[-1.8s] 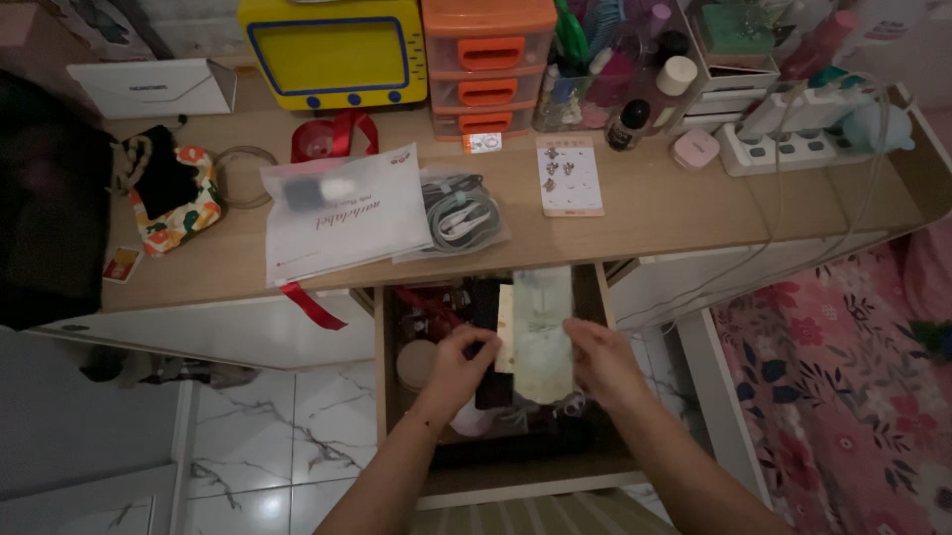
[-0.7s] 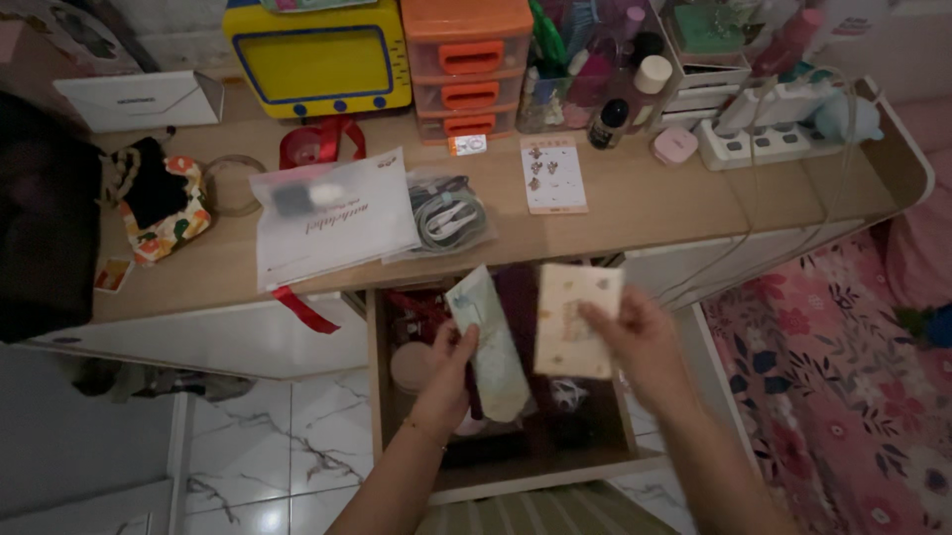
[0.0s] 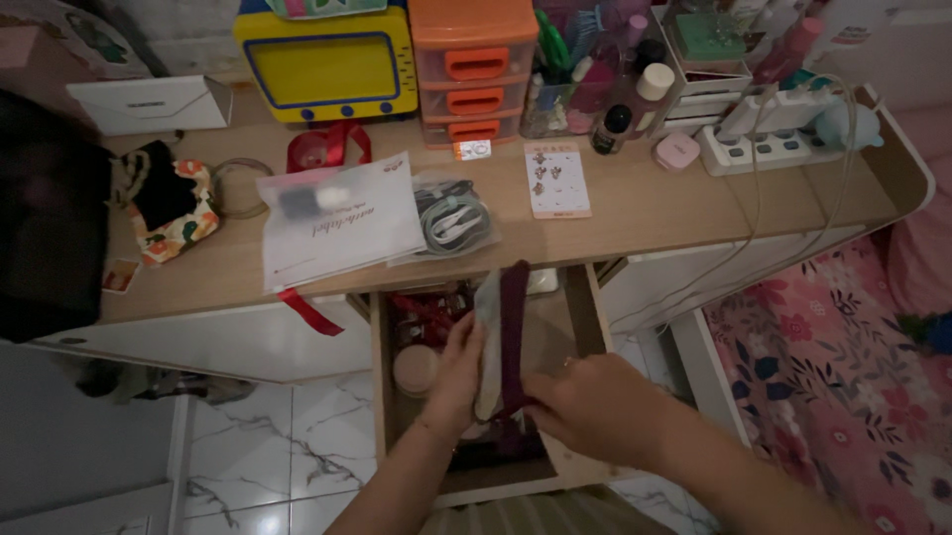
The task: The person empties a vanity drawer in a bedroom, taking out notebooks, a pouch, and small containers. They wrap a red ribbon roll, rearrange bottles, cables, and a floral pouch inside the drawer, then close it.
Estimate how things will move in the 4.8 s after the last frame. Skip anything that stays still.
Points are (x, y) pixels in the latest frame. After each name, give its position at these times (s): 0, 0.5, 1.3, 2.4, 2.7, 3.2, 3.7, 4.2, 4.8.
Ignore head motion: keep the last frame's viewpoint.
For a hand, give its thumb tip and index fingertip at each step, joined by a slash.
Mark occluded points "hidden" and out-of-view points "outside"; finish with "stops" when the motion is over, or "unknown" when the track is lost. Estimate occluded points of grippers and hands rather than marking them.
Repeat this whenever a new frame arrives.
pale green plastic-wrapped packet: (488, 345) (503, 342) (489, 351) (496, 345) (503, 353) (509, 310) (502, 302) (455, 307) (481, 367)
cream patterned envelope: (573, 453) (612, 392) (589, 358) hidden hidden hidden hidden hidden hidden
maroon and black pouch: (513, 339) (522, 361) (513, 351) (539, 345) (551, 353) (536, 332) (519, 350) (488, 373) (538, 307)
left hand: (477, 325)/(482, 316) (496, 333)/(498, 311) (484, 330)/(484, 336) (501, 327)/(470, 292) (509, 343)/(475, 299) (450, 343)/(478, 292) (497, 330)/(496, 320) (453, 329)/(450, 320) (456, 342)/(451, 318)
right hand: (528, 418)/(545, 406) (558, 342)/(560, 354) (588, 328)/(589, 312) (553, 319)/(546, 302) (558, 289)/(551, 261) (557, 325)/(547, 313) (547, 331)/(537, 319) (560, 363)/(547, 305) (566, 313)/(564, 282)

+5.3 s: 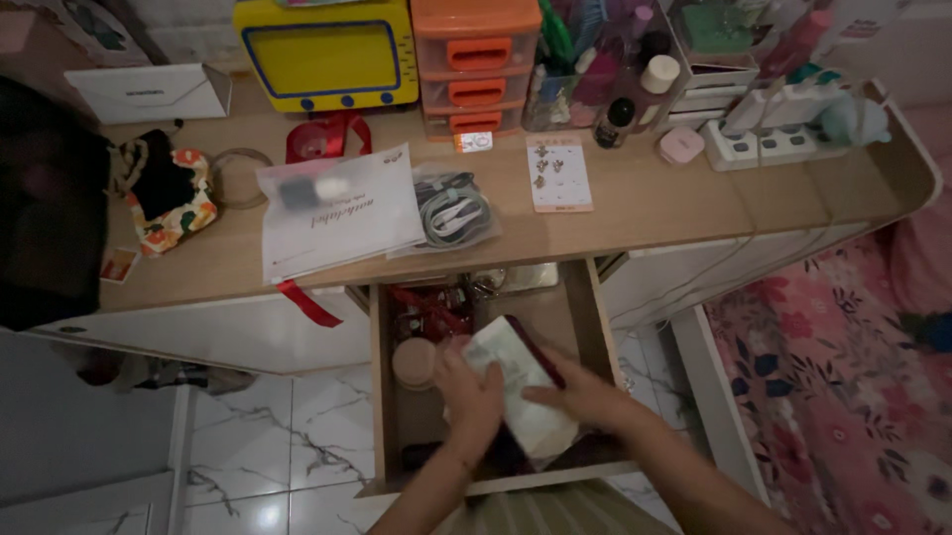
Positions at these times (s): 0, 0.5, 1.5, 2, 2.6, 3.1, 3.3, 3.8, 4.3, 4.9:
pale green plastic-wrapped packet: (521, 388) (553, 349) (523, 339) (521, 333) (524, 316) (544, 331) (544, 323) hidden hidden hidden
maroon and black pouch: (513, 404) (541, 371) (518, 357) (521, 349) (511, 338) stops
left hand: (495, 360)/(464, 335) (486, 391)/(482, 372) (501, 402)/(493, 358) (503, 374)/(496, 353) (486, 334)/(489, 328) (480, 304)/(488, 288) (481, 307)/(486, 298) (479, 307)/(485, 294) (479, 320)/(496, 288) (481, 326)/(494, 289)
right hand: (526, 392)/(520, 354) (563, 343)/(557, 327) (547, 380)/(525, 336) (543, 368)/(521, 334) (540, 341)/(548, 346) (551, 342)/(546, 341) (551, 334)/(545, 337) (520, 277)/(513, 281) (533, 320)/(532, 284) (532, 324)/(525, 285)

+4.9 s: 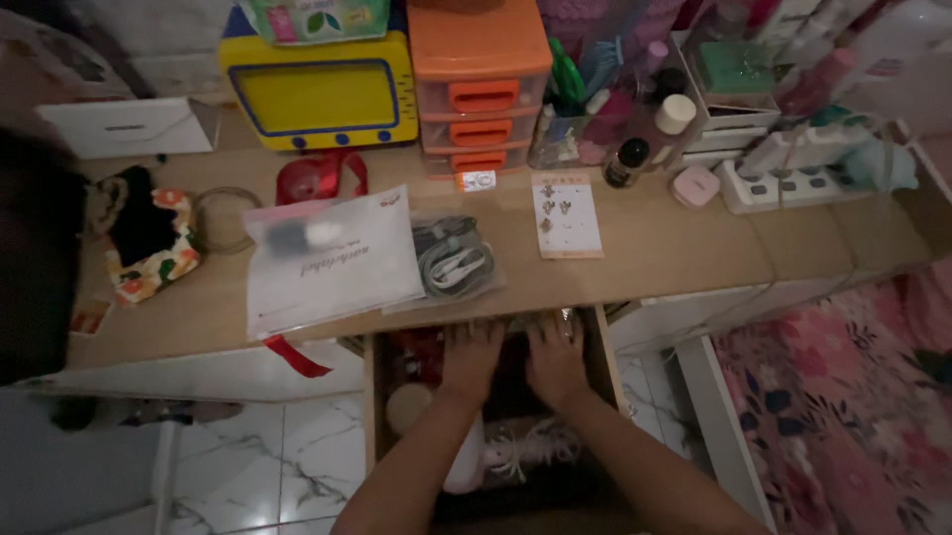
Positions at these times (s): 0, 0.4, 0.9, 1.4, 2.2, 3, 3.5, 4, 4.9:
white frosted zip bag with lettering: (332, 260) (332, 260) (348, 239) (327, 230) (516, 397) (524, 386) (511, 383) (523, 381) (520, 373)
left hand: (481, 357)/(494, 318) (405, 346)/(401, 316) (326, 226)/(265, 197) (287, 217)/(229, 185) (475, 388)/(437, 320) (504, 365)/(498, 344) (477, 380)/(459, 354) (497, 457)/(442, 411) (482, 446)/(441, 399)
right hand: (534, 356)/(527, 316) (504, 352)/(495, 334) (489, 351)/(480, 342) (530, 329)/(519, 324) (573, 357)/(565, 317) (576, 372)/(571, 328) (525, 370)/(541, 336) (494, 410)/(479, 375) (506, 392)/(512, 379)

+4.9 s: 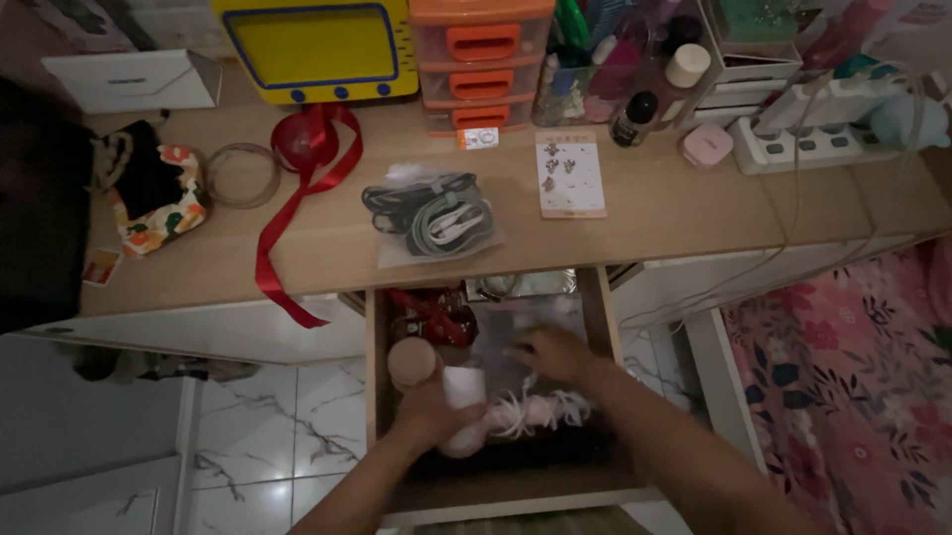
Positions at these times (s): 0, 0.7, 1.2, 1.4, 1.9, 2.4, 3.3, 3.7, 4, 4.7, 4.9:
clear bag of coiled cables: (431, 215) (431, 215) (431, 215) (431, 215) (441, 221) (529, 350) (534, 379) (535, 365) (531, 354) stops
left hand: (484, 408)/(446, 363) (490, 407)/(451, 396) (484, 357)/(460, 379) (394, 235)/(393, 247) (447, 251)/(409, 182) (519, 396)/(502, 289) (508, 417)/(510, 343) (522, 352)/(529, 324) (525, 350)/(509, 330) (518, 366)/(525, 321) (514, 348)/(520, 316)
right hand: (511, 359)/(517, 347) (536, 406)/(526, 395) (523, 347)/(523, 338) (517, 218)/(520, 211) (469, 249)/(476, 164) (557, 383)/(537, 311) (562, 408)/(542, 344) (554, 365)/(549, 329) (548, 363)/(547, 320) (546, 394)/(537, 327) (548, 374)/(532, 320)

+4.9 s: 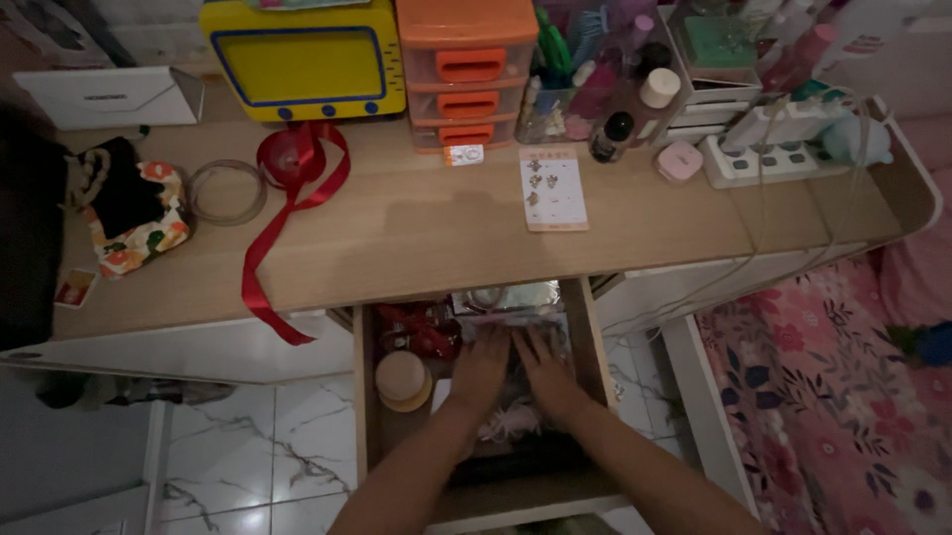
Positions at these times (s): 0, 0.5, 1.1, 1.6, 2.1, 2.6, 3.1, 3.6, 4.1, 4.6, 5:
white sticker card with orange edges: (553, 189) (549, 186) (560, 187) (536, 262) (427, 322) (424, 321) (421, 313) (414, 323) stops
red ribbon roll: (290, 156) (290, 156) (290, 156) (290, 156) (290, 156) (290, 156) (290, 156) (290, 156) (310, 154) (322, 160) (417, 200)
left hand: (498, 360)/(503, 327) (473, 366)/(475, 325) (483, 402)/(489, 369) (468, 404)/(470, 387) (423, 391)/(421, 369) (427, 376)/(409, 342) (424, 348)/(418, 325) (263, 223)/(266, 195) (310, 155)/(288, 142) (309, 143)/(295, 134) (396, 196)/(414, 151)
right hand: (532, 384)/(515, 331) (550, 209)/(583, 181) (543, 213)/(577, 189) (580, 280)/(567, 263) (446, 310)/(445, 303) (449, 309)/(456, 300) (445, 357)/(421, 320) (458, 333)/(434, 313) (460, 331)/(435, 318) (460, 335)/(442, 326) (475, 225)/(477, 173)

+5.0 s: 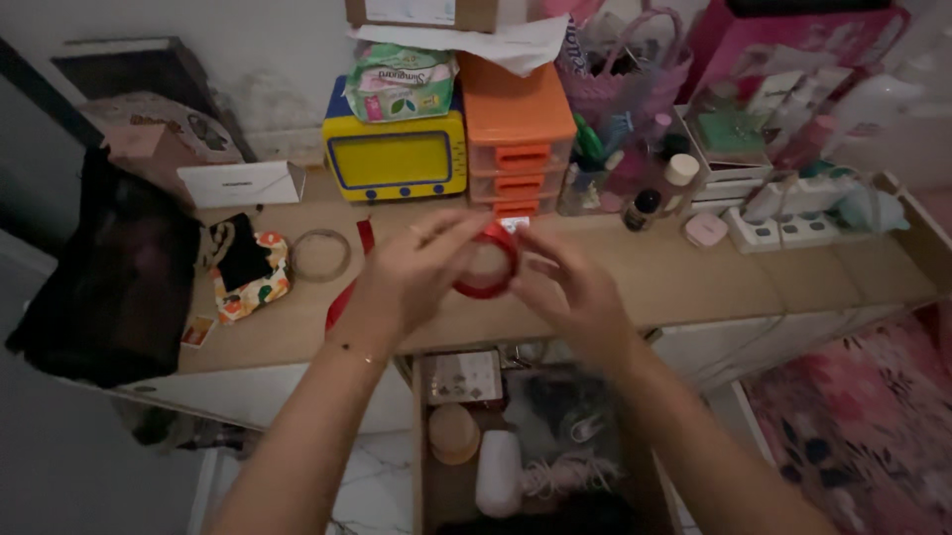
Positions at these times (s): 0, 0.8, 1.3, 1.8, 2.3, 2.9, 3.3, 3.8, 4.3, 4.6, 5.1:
red ribbon roll: (483, 260) (543, 258) (558, 266) (542, 298) (545, 313) (474, 321) (506, 389) (511, 460) (530, 378) (509, 366) (526, 425)
left hand: (458, 260)/(475, 223) (508, 270)/(512, 262) (507, 290)/(502, 273) (541, 330)/(482, 252) (526, 294)/(528, 262) (453, 290)/(457, 268) (505, 351)/(525, 320) (537, 455)/(551, 348) (522, 385)/(496, 351) (492, 368)/(492, 333) (511, 421)/(538, 376)
right hand: (524, 284)/(526, 241) (575, 246)/(549, 249) (584, 263)/(574, 238) (564, 284)/(556, 259) (545, 302)/(538, 276) (554, 343)/(548, 329) (554, 377)/(537, 331) (556, 494)/(501, 411) (531, 411)/(554, 344) (549, 395)/(550, 355) (572, 404)/(569, 389)

